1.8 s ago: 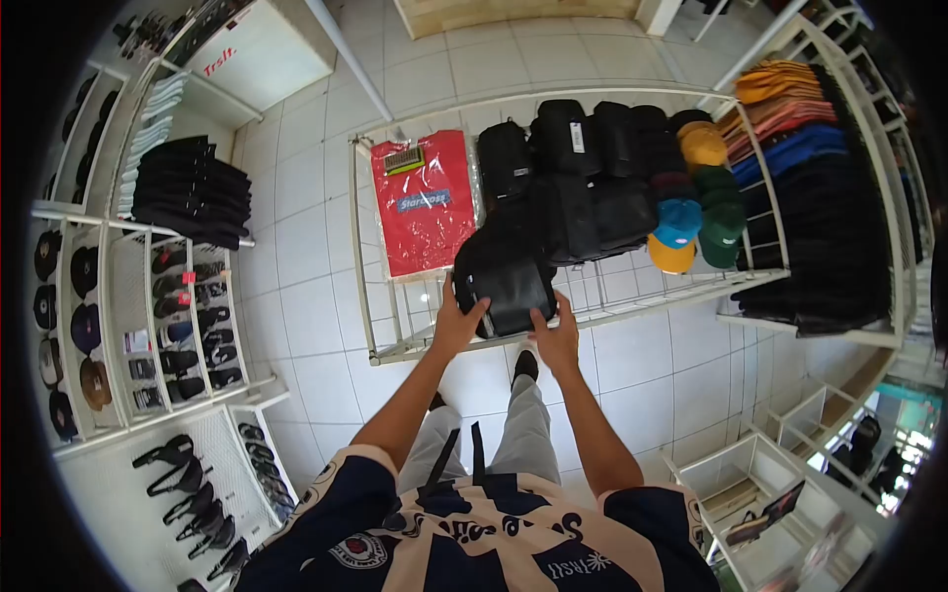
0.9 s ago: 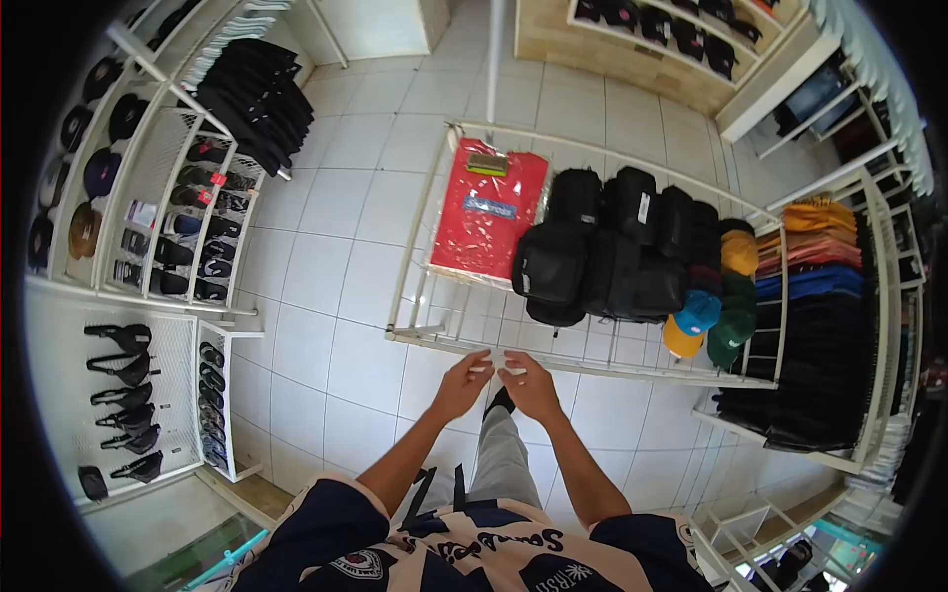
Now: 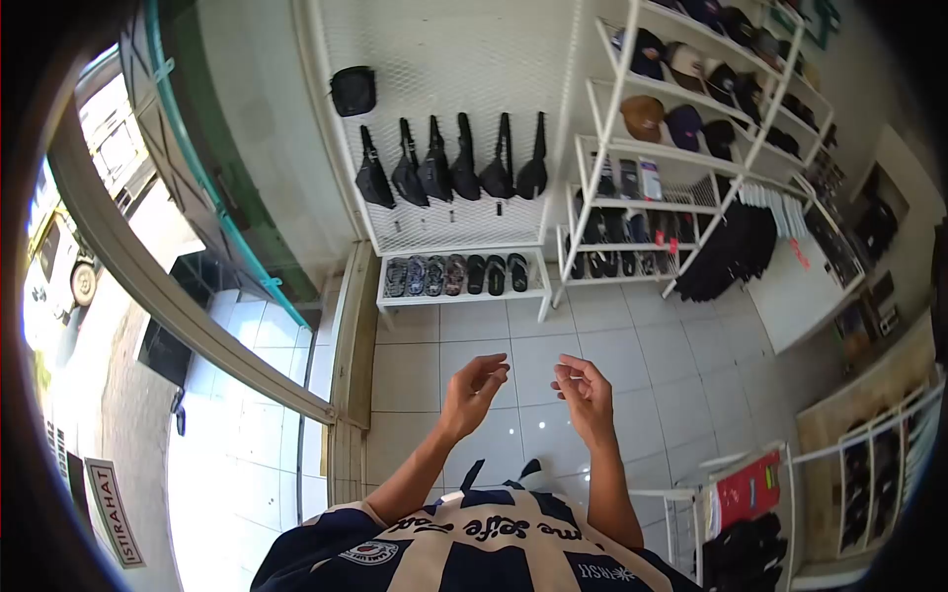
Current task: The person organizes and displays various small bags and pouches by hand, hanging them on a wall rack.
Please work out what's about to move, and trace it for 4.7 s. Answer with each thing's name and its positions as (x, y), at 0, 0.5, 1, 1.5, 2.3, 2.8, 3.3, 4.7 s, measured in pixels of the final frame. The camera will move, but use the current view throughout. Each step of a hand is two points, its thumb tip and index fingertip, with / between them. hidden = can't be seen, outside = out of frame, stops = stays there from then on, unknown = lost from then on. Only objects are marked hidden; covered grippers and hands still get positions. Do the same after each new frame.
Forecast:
black square bag with front pocket: (353, 90) (353, 90) (353, 90) (353, 90) (350, 87) (350, 90) (369, 82) (530, 179)
left hand: (502, 373)/(502, 359) (417, 268)/(416, 264) (380, 171)/(377, 167) (338, 102)/(331, 104) (331, 90)/(328, 94) (329, 89)/(327, 94) (333, 83)/(333, 76) (517, 185)/(531, 167)
right hand: (558, 373)/(560, 359) (465, 256)/(463, 251) (412, 138)/(410, 136) (378, 82)/(377, 79) (369, 70)/(375, 68) (366, 69)/(372, 66) (378, 81)/(385, 77) (532, 204)/(579, 199)

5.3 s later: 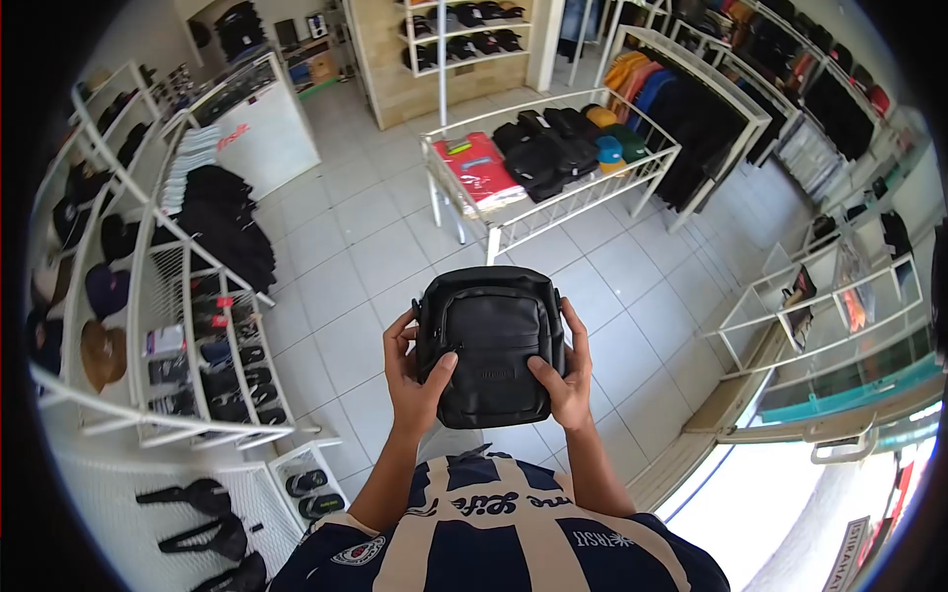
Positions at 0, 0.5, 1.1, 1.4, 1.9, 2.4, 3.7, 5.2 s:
black square bag with front pocket: (490, 345) (524, 185) (536, 170) (530, 157) stops
left hand: (453, 358)/(414, 312) (500, 169)/(482, 165) (533, 164)/(511, 166) (530, 156)/(509, 156) (534, 171)/(511, 168) (521, 195)/(498, 194) (340, 563)/(339, 565) (175, 533)/(172, 528)
right hand: (532, 361)/(562, 303) (550, 183)/(569, 175) (561, 167)/(567, 162) (552, 151)/(555, 146) (550, 158)/(555, 147) (508, 179)/(500, 170) (280, 527)/(277, 527) (149, 506)/(146, 498)

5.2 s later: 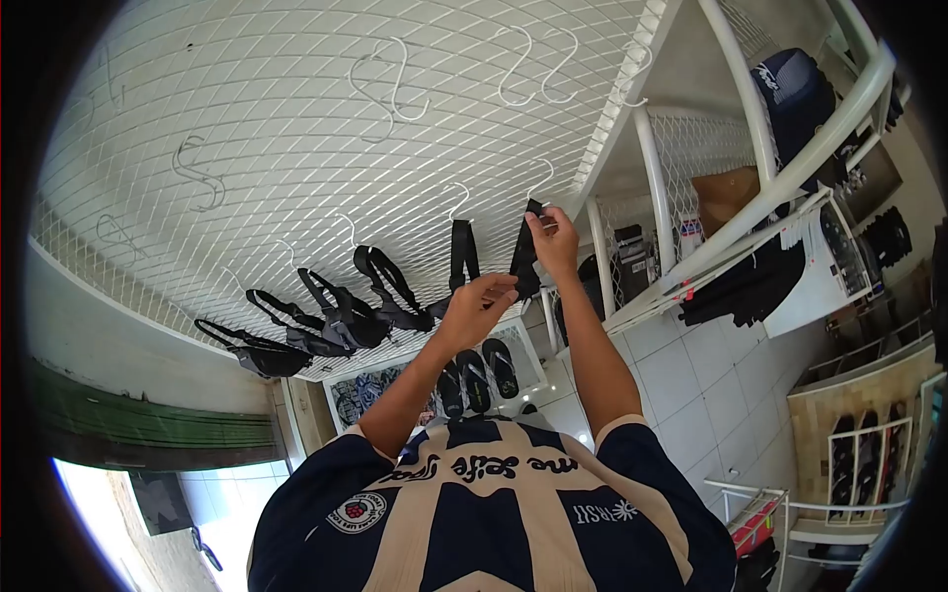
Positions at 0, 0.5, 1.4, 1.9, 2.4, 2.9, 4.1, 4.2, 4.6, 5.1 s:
black waist bag with white tag: (524, 272) (520, 287) (578, 304) (644, 439) (689, 567) outside outside outside outside outside
left hand: (511, 295)/(513, 282) (537, 207)/(530, 206) (583, 330)/(583, 270) (650, 454)/(654, 439) (729, 583)/(733, 571) outside outside outside outside/(747, 590) outside
right hand: (529, 217)/(539, 210) (537, 235)/(534, 232) (619, 256)/(618, 250) (770, 420)/(779, 416) outside/(691, 586) outside outside outside outside outside

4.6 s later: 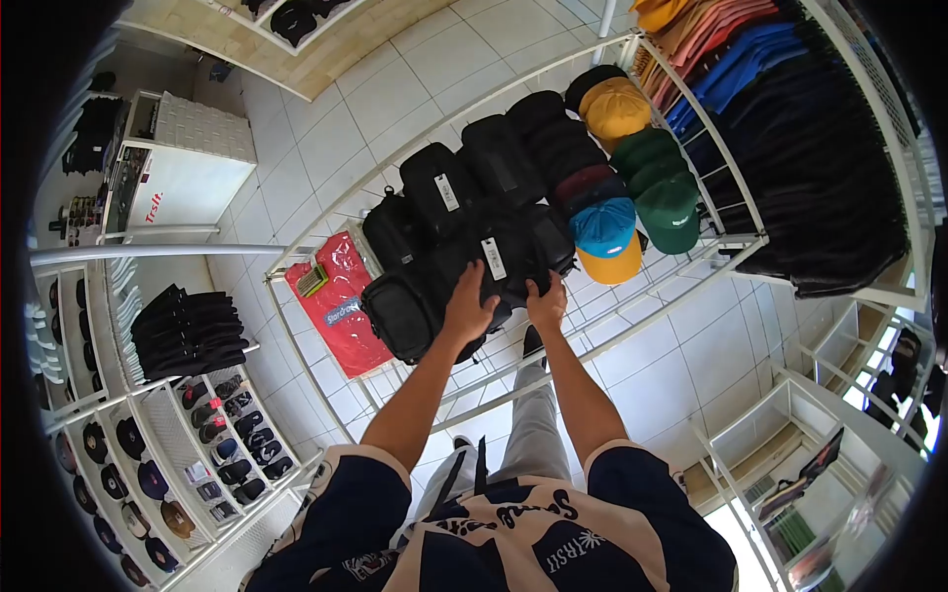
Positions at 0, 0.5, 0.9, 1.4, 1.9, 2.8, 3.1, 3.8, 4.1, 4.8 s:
left hand: (496, 299)/(477, 260) (464, 383)/(446, 353) (375, 538)/(357, 521) outside outside outside/(279, 591) outside/(268, 590) (254, 588)/(253, 586) (250, 584)/(250, 583) (258, 584)/(250, 581)
right hand: (525, 281)/(546, 267) (507, 327)/(542, 294) (361, 499)/(352, 481) outside outside/(321, 591) (262, 585)/(259, 582) (256, 584)/(244, 577) (256, 580)/(256, 577) (259, 580)/(260, 577) (243, 581)/(245, 580)

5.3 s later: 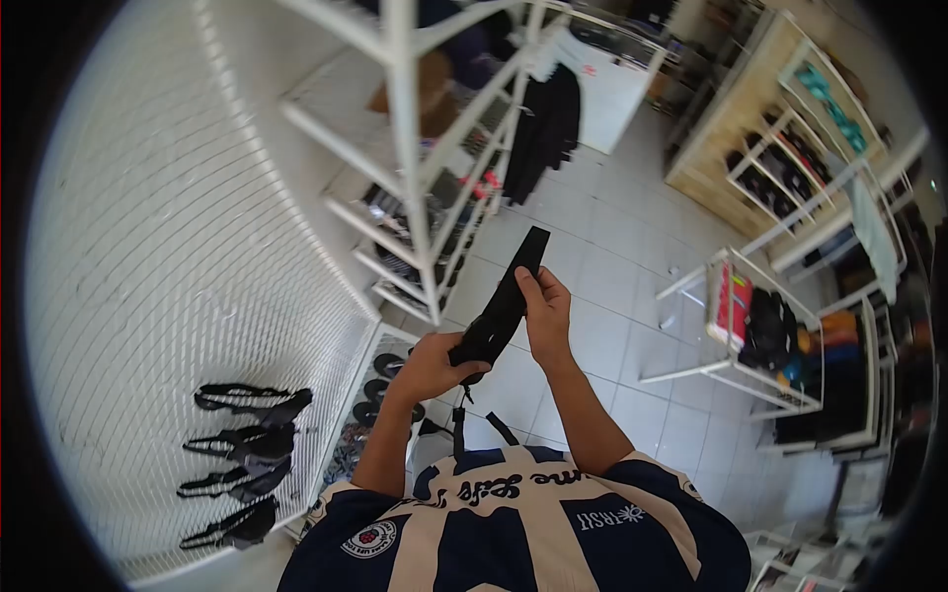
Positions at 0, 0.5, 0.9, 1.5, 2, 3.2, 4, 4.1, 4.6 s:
black waist bag with dark tag: (483, 337) (677, 406) (741, 432) (799, 393) (803, 380) (805, 343) (823, 348) (823, 348) hidden
left hand: (484, 370)/(475, 352) (718, 400)/(712, 389) (775, 411)/(768, 406) (816, 359)/(807, 359) (800, 376)/(793, 369) (792, 363)/(788, 353) (781, 386)/(772, 377) (769, 406)/(757, 399) (700, 501)/(681, 504)
right hand: (521, 273)/(513, 276) (696, 415)/(690, 404) (741, 454)/(750, 438) (806, 401)/(804, 402) (805, 390)/(802, 392) (795, 355)/(800, 354) (790, 362)/(788, 355) (779, 380)/(776, 373) (719, 460)/(708, 457)

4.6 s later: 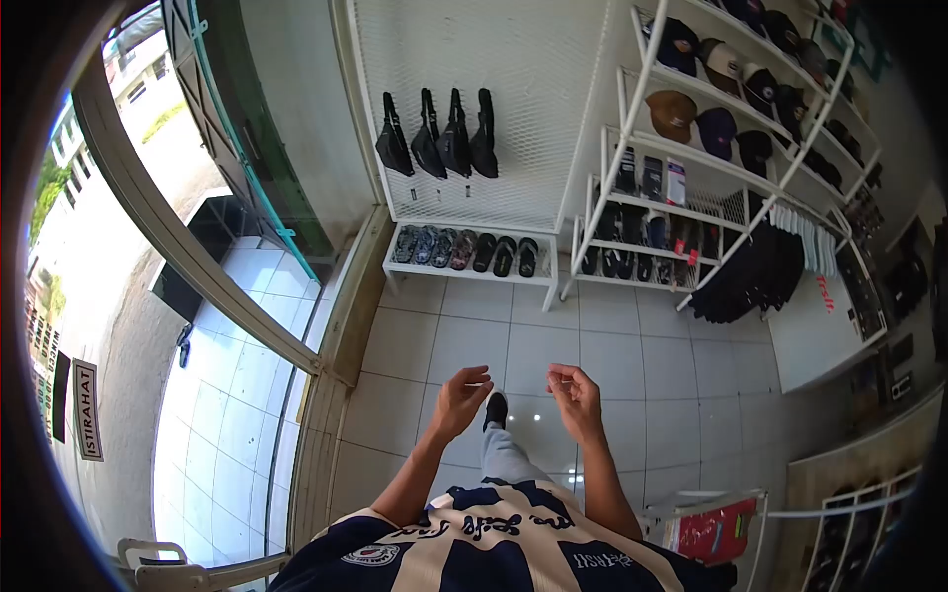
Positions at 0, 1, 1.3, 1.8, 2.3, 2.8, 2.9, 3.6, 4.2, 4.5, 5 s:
plain black waist bag: (483, 154) (483, 154) (483, 154) (483, 154) (480, 153) (485, 140) (487, 138) (514, 205) (544, 319) (539, 406) (555, 532)
left hand: (490, 386)/(485, 370) (456, 177)/(455, 177) (455, 125)/(456, 123) (458, 122)/(459, 121) (477, 87)/(479, 88) (474, 96)/(476, 100) (473, 100)/(476, 105) (502, 148)/(508, 147) (565, 219)/(561, 223) (595, 337)/(582, 337) (639, 520)/(633, 513)
right hand: (551, 377)/(551, 368) (483, 150)/(483, 149) (479, 112)/(485, 108) (478, 103)/(487, 101) (480, 100)/(479, 103) (492, 81)/(492, 84) (492, 82)/(492, 85) (571, 123)/(585, 132) (527, 296)/(523, 291) (478, 385)/(491, 391) (515, 531)/(522, 548)

